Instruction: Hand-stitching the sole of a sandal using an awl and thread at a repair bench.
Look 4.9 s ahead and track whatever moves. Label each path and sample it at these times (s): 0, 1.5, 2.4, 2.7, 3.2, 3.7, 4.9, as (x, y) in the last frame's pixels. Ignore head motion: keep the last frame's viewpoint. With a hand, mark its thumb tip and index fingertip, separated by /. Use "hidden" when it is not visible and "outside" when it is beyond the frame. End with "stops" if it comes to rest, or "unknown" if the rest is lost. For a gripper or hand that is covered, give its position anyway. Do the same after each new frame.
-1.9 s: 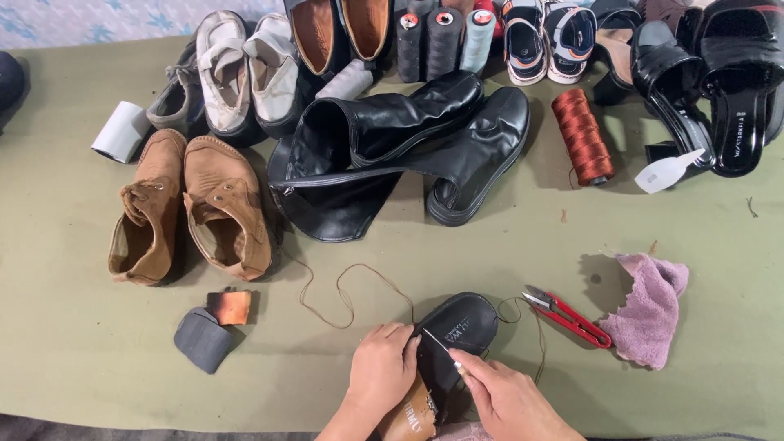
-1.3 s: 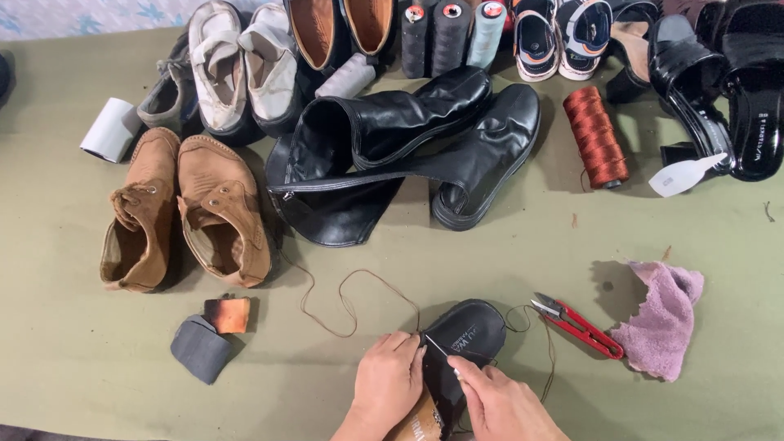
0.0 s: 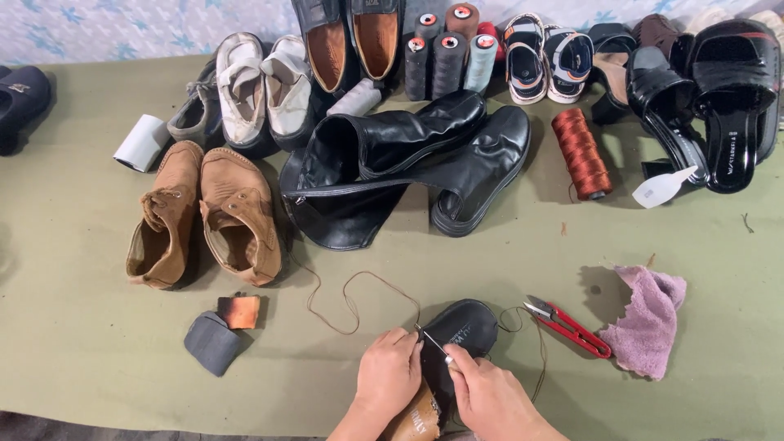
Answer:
black slide sandal with tan strap: (439, 370) (422, 381) (422, 381) (431, 380) stops
awl with wooden handle: (448, 359) (455, 365) (454, 365) (456, 366) (456, 369) (455, 370) (468, 373)
left hand: (416, 343)/(412, 355) (427, 305)/(424, 312) (398, 306)/(401, 301) (421, 346)/(417, 342) (420, 345)/(418, 341) stops
right hand: (457, 375)/(449, 350) (465, 383)/(451, 354) (462, 382)/(450, 355) (465, 382)/(449, 356) (461, 375)/(446, 360) (462, 376)/(446, 360) (480, 394)/(465, 363)

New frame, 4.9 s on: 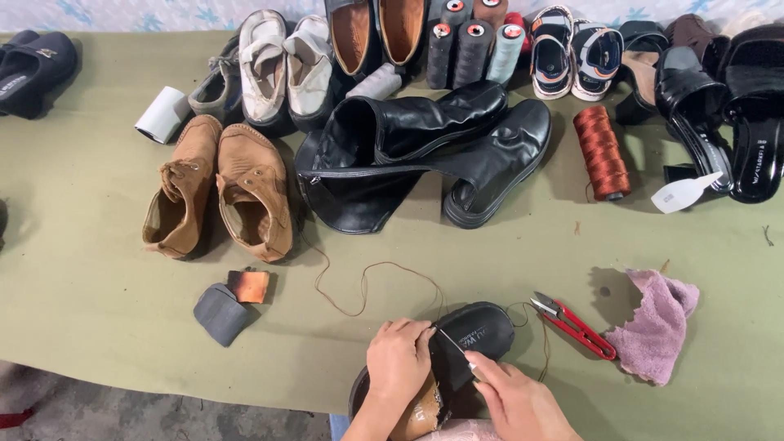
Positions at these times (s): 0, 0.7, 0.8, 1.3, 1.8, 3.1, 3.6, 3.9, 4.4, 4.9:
black slide sandal with tan strap: (440, 370) (441, 372) (441, 372) (442, 372) (442, 372) (440, 367) (428, 372) stops
awl with wooden handle: (472, 364) (473, 369) (474, 370) (476, 373) (479, 374) (461, 352) stops
left hand: (425, 330)/(430, 327) (428, 331)/(431, 328) (429, 332)/(432, 329) (429, 331)/(431, 330) (430, 332)/(432, 330) (427, 330)/(426, 334) (413, 316)/(390, 339) (433, 304)/(423, 322) (437, 309)/(428, 309) (437, 314)/(427, 321)
right hand: (483, 386)/(470, 354) (486, 391)/(472, 359) (488, 392)/(473, 359) (479, 382)/(467, 363) (489, 392)/(475, 362) (465, 364)/(461, 348) (465, 370)/(464, 352) stops

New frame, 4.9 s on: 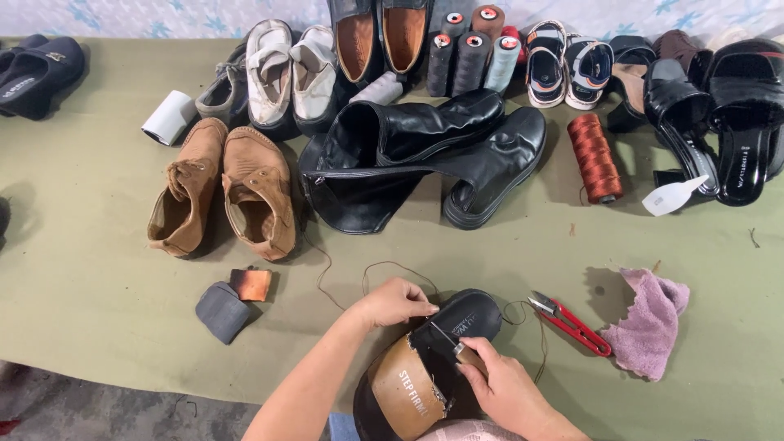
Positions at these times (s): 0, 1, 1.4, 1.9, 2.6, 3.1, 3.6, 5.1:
left hand: (437, 308)/(428, 316) (426, 298)/(427, 293) (431, 307)/(430, 290) (426, 289)/(423, 290) (441, 283)/(438, 286) (421, 280)/(417, 261) (426, 323)/(427, 279) (426, 329)/(423, 334)

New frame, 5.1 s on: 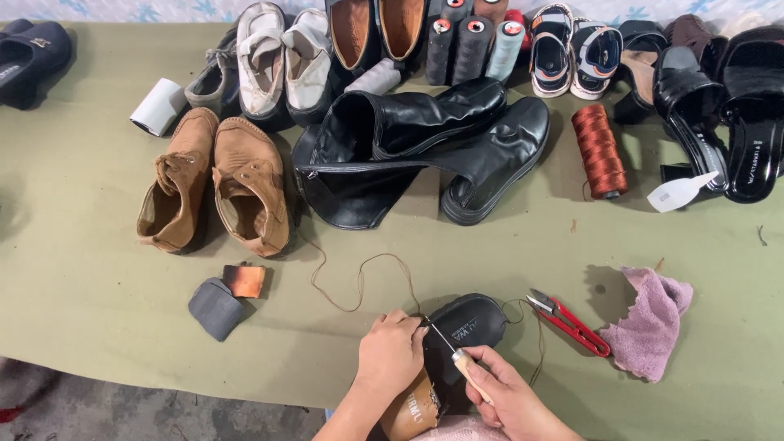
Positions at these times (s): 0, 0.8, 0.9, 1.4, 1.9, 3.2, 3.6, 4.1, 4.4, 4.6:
left hand: (421, 330)/(419, 335) (425, 334)/(425, 301) (426, 333)/(428, 305) (427, 330)/(431, 321) (424, 334)/(415, 324) (429, 333)/(433, 330) (429, 335)/(426, 332) (424, 332)/(422, 329) stops

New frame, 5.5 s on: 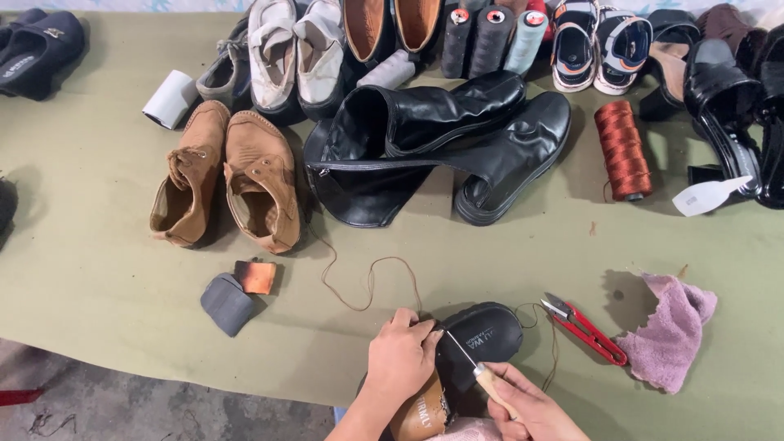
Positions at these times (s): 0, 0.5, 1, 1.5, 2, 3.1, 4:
awl with wooden handle: (480, 370) (487, 378) (493, 380) (490, 373) (482, 366) stops
long strand of brown thread: (381, 260) (381, 269) (385, 276) stops
left hand: (436, 334)/(430, 335) (433, 330)/(426, 337) (437, 339)/(436, 326) (455, 335)/(452, 332) (442, 328)/(443, 330) stops

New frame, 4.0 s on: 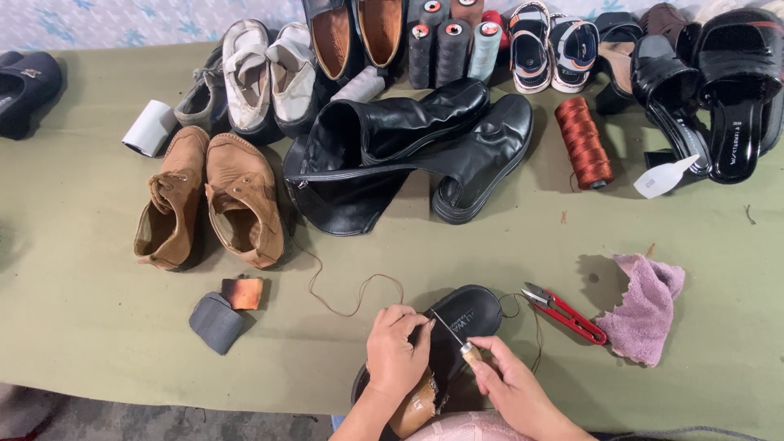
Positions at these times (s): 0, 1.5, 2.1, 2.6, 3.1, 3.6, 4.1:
awl with wooden handle: (467, 349) (522, 306) stops
left hand: (428, 321)/(427, 324) (424, 316)/(421, 325) (422, 322)/(438, 328) (440, 359)/(426, 335) (447, 350)/(417, 342) (432, 319)/(427, 327) (429, 322)/(447, 322)
right hand: (477, 362)/(467, 347) (447, 347)/(454, 327) (457, 318)/(463, 331) (463, 326)/(472, 341) (462, 358)/(476, 369) (460, 354)/(472, 366) (458, 338)/(470, 354)

